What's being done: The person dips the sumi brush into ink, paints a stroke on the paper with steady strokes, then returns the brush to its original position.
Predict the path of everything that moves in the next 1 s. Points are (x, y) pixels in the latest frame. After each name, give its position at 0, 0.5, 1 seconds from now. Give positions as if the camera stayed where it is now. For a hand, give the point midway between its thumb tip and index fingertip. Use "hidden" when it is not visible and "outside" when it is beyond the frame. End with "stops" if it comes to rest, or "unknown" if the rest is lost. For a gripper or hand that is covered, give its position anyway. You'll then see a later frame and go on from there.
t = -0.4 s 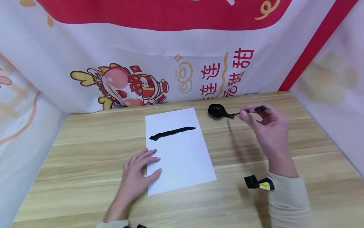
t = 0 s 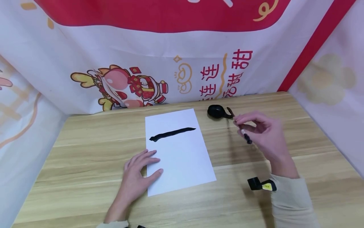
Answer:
brown calligraphy brush with black loop end: (239, 125) (232, 141) hidden
right hand: (235, 126) (225, 142) unknown

